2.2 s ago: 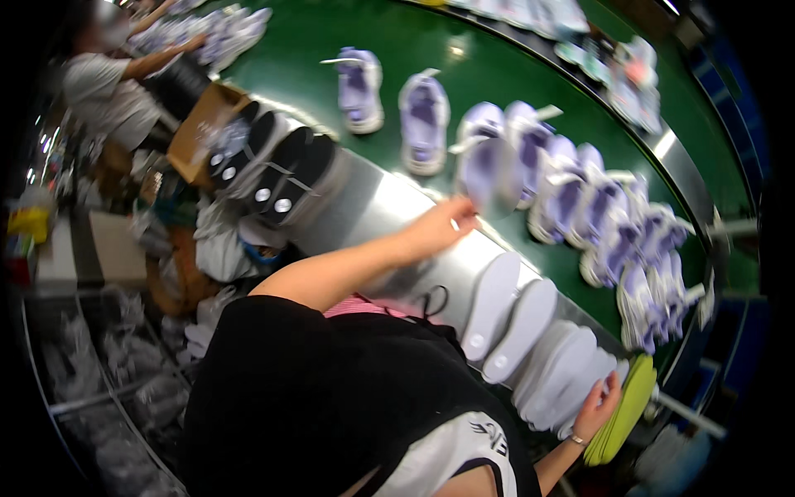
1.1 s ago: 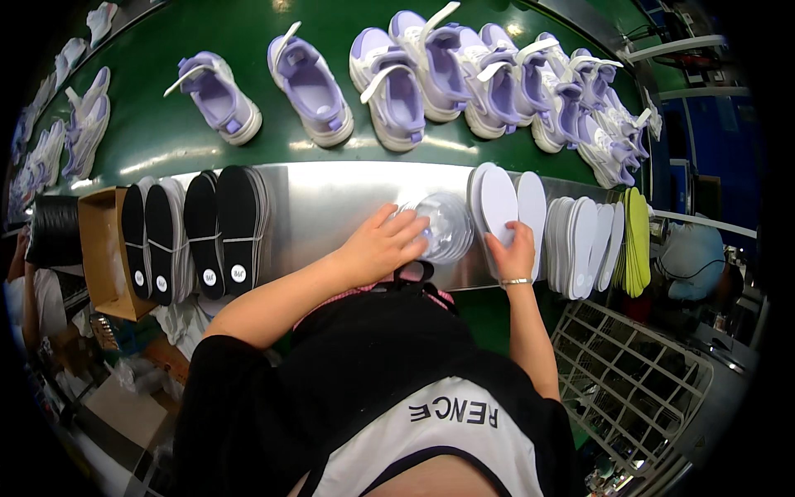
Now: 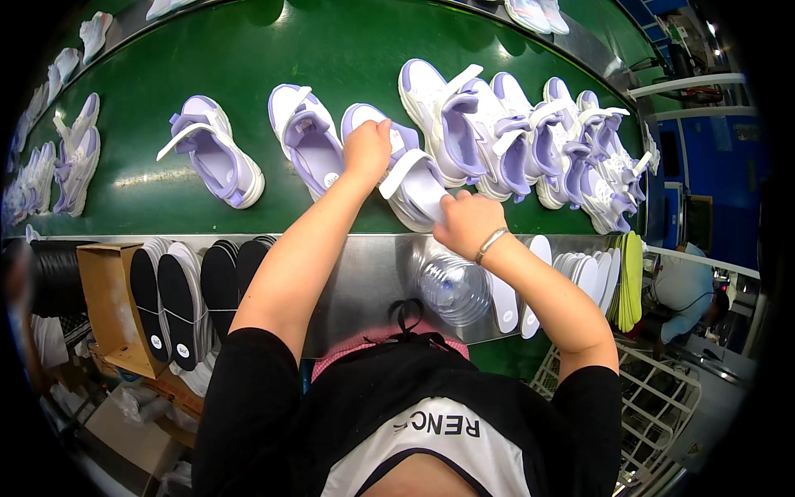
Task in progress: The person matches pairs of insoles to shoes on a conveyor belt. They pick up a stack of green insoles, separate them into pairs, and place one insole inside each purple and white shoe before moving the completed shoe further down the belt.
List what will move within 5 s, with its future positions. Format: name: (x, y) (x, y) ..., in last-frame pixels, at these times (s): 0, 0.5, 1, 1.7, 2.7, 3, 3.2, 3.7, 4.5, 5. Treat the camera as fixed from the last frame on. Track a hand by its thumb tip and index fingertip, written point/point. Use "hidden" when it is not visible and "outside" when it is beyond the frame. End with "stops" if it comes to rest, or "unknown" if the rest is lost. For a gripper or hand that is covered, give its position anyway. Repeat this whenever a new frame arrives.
purple and white sneaker: (397, 168) (396, 166) (399, 167) (391, 173) (365, 134) stops
purple and white sneaker: (442, 121) (442, 121) (442, 121) (442, 121) (441, 132) (435, 138) (440, 155) (443, 170) stops
white insole: (425, 193) (422, 190) (420, 188) hidden hidden hidden (370, 155) stops
white insole: (537, 276) (537, 276) (537, 276) (537, 276) (551, 272) (552, 271) (557, 273) (486, 221) (447, 181) (452, 184)
left hand: (388, 120)/(382, 135) (386, 124)/(383, 137) (386, 123)/(381, 135) (372, 124)/(386, 140) (458, 107)/(444, 72) (451, 111)/(439, 97) (453, 129)/(441, 124) (451, 144)/(441, 139) (447, 146)/(437, 139) (443, 144)/(433, 139)
right hand: (444, 225)/(449, 209) (413, 202)/(406, 192) (434, 229)/(422, 206) (392, 159)/(388, 153) (537, 295)/(554, 289) (540, 292)/(556, 287) (545, 292)/(559, 287) (472, 209)/(477, 210) (455, 196)/(452, 194) (459, 205)/(457, 200)

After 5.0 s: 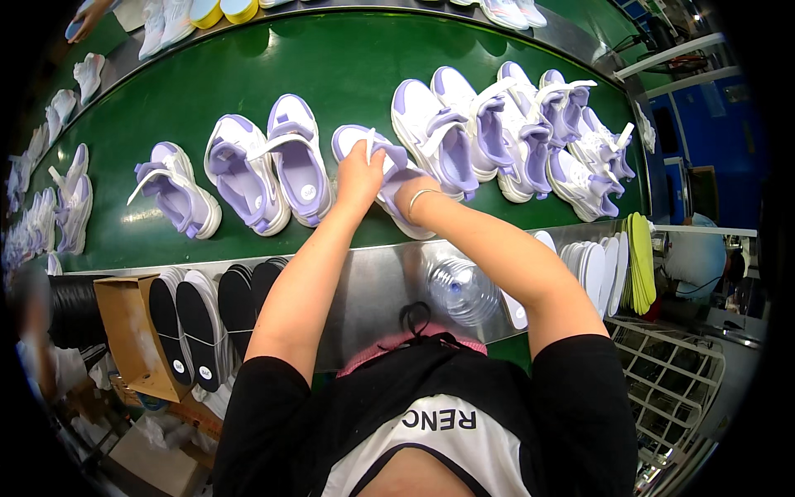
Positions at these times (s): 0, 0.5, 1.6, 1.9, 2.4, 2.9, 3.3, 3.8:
purple and white sneaker: (386, 178) (383, 180) (350, 152) stops
purple and white sneaker: (435, 139) (435, 139) (430, 175) stops
white insole: (396, 192) (399, 195) (364, 172) stops
white insole: (515, 308) (515, 308) (509, 198) (530, 206) (477, 185) (480, 188) hidden hidden
left hand: (382, 152)/(373, 149) (374, 146)/(367, 137) (423, 137)/(416, 138) (417, 140)/(411, 139) (422, 141)/(413, 140) (423, 142)/(412, 140) (422, 144)/(413, 144) (417, 146)/(408, 144)
right hand: (412, 212)/(412, 207) (421, 234)/(414, 214) (498, 216)/(500, 213) (493, 213)/(491, 208) (463, 194)/(461, 192) (480, 213)/(479, 204) (451, 202)/(445, 196) (464, 214)/(461, 208)

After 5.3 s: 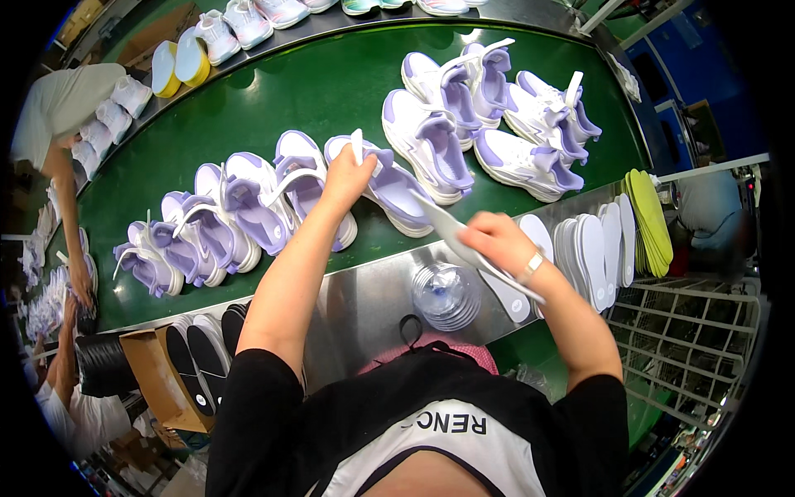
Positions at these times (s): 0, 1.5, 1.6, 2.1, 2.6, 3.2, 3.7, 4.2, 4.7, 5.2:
purple and white sneaker: (380, 185) (378, 184) (378, 183) (382, 182) (350, 184) stops
purple and white sneaker: (426, 145) (426, 145) (426, 145) (426, 145) (432, 143) (410, 142) (409, 145) (409, 143) (400, 144) (399, 145)
purple and white sneaker: (443, 94) (443, 94) (443, 94) (443, 94) (443, 94) (444, 99) (446, 105) (442, 105) (434, 105) (432, 107)
purple and white sneaker: (487, 82) (487, 82) (487, 82) (487, 82) (487, 82) (487, 82) (487, 82) (484, 83) (577, 98) (577, 98)
purple and white sneaker: (527, 165) (527, 165) (527, 165) (527, 165) (521, 162) (520, 165) (593, 126) (602, 146) stops
purple and white sneaker: (542, 123) (542, 123) (542, 123) (542, 123) (542, 123) (542, 123) (542, 123) (542, 123) (544, 115) (476, 47)
white insole: (478, 252) hidden hidden (401, 194) hidden hidden hidden hidden hidden hidden
left hand: (372, 155)/(361, 155) (370, 162)/(359, 165) (371, 160)/(360, 164) (369, 160)/(357, 159) (456, 200)/(451, 165) (450, 157)/(441, 125) (446, 157)/(440, 134) (442, 158)/(438, 137) (434, 159)/(430, 134) (434, 161)/(427, 138)
right hand: (464, 237)/(469, 242) (396, 205)/(397, 202) (402, 208)/(402, 205) (418, 234)/(413, 224) (564, 181)/(566, 163) (562, 197)/(566, 183) (571, 155)/(583, 148) (474, 123)/(477, 108) (556, 152)/(566, 141) (494, 107)/(502, 104)

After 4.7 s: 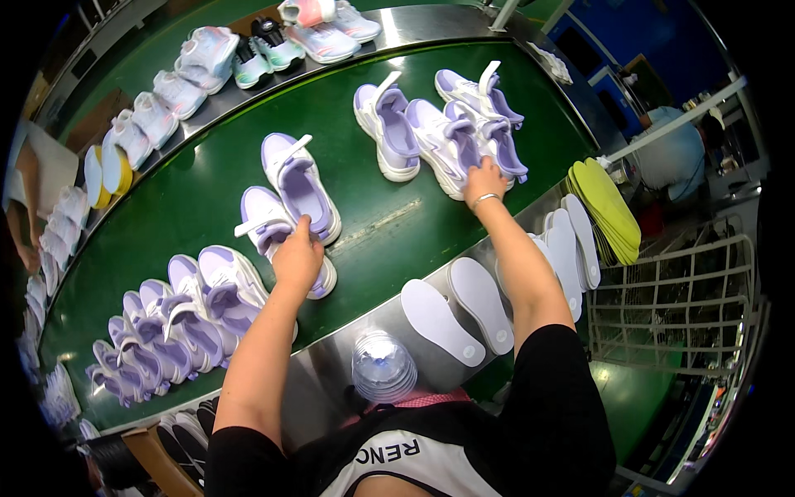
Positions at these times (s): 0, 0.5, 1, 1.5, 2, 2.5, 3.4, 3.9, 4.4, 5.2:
clear plastic bottle: (383, 365) (383, 365) (383, 365) (383, 365) (385, 348) (166, 412) (199, 452) (206, 453) stops
purple and white sneaker: (281, 236) (280, 238) (285, 238) (276, 243) (273, 286) (273, 286) (287, 271) (288, 271) (292, 262) (375, 330)
purple and white sneaker: (302, 186) (300, 189) (302, 191) (302, 204) (302, 248) (302, 248) (282, 279) (432, 390) stops
purple and white sneaker: (442, 148) (325, 107) (460, 125) (445, 147) stops
white insole: (441, 322) (441, 322) (441, 322) (441, 322) (441, 322) (441, 322) (441, 322) (453, 302) (458, 294) (454, 363)
left hand: (316, 243)/(308, 218) (318, 245)/(306, 222) (324, 243)/(309, 226) (312, 245)/(299, 229) (359, 343)/(348, 315) (173, 447)/(178, 446) (215, 470)/(210, 470) (279, 335)/(264, 321) (307, 284)/(276, 273) (429, 363)/(414, 347)
right hand: (465, 186)/(474, 169) (359, 172)/(371, 163) (467, 162)/(480, 153) (440, 343)/(440, 321) (416, 368)/(420, 362) (390, 369)/(378, 343) (338, 292)/(332, 253) (455, 308)/(463, 283) (461, 316)/(473, 297) (489, 360)/(488, 355)

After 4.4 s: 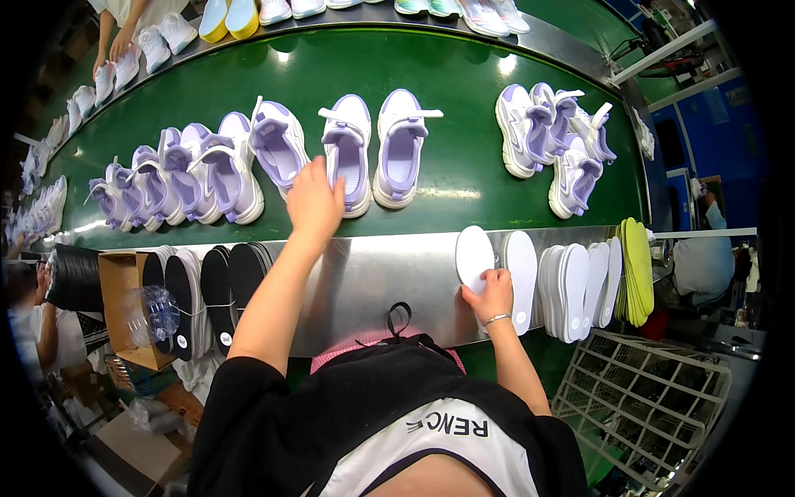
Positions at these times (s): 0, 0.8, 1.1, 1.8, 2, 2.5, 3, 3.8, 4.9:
purple and white sneaker: (348, 154) (395, 249) (402, 265) (408, 262) (411, 261) (412, 263) (422, 266) (404, 271) (404, 271)
purple and white sneaker: (399, 147) (399, 147) (399, 147) (399, 147) (399, 147) (399, 147) (399, 147) (449, 269) (462, 260)
white insole: (476, 263) (463, 302) (444, 312) (430, 291) (432, 290) (436, 287) (440, 284) hidden hidden
white insole: (519, 277) (519, 277) (519, 277) (519, 277) (519, 277) (519, 277) (519, 277) (540, 268) (490, 291)
left hand: (349, 183)/(326, 160) (426, 310)/(419, 288) (415, 255)/(408, 242) (412, 255)/(409, 229) (413, 266)/(410, 232) (413, 270)/(413, 236) (419, 262)/(421, 237) (472, 269)/(473, 237) (471, 238)/(460, 235)
right hand: (467, 289)/(485, 277) (488, 326)/(490, 320) (449, 324)/(453, 320) (446, 310)/(450, 300) (424, 288)/(425, 284) (425, 289)/(426, 281) (449, 319)/(444, 299) (531, 289)/(547, 279) (499, 322)/(506, 306)

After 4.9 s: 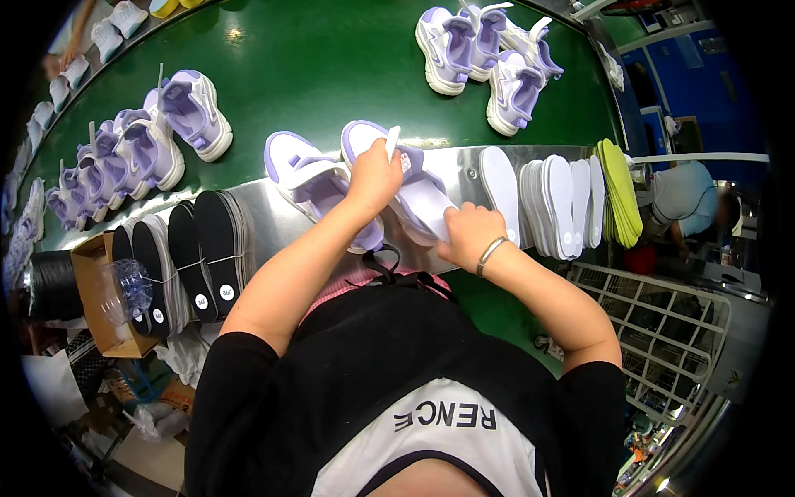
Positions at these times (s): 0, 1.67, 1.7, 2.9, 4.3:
purple and white sneaker: (313, 184) (339, 181) (337, 182) (258, 77) (258, 77)
purple and white sneaker: (397, 180) (420, 184) (417, 184) (323, 69) (323, 69)
purple and white sneaker: (481, 40) (481, 40) (481, 40) (466, 82) (568, 247)
purple and white sneaker: (443, 51) (443, 51) (443, 51) (416, 97) (582, 235)
white insole: (429, 207) (445, 204) (445, 201) hidden hidden
left hand: (398, 151)/(388, 151) (395, 212)/(366, 167) (398, 215)/(366, 165) (388, 154)/(365, 133) (573, 245)/(568, 237)
right hand: (447, 243)/(453, 225) (458, 220)/(465, 202) (451, 221)/(456, 204) (433, 133)/(440, 120) (655, 375)/(644, 352)

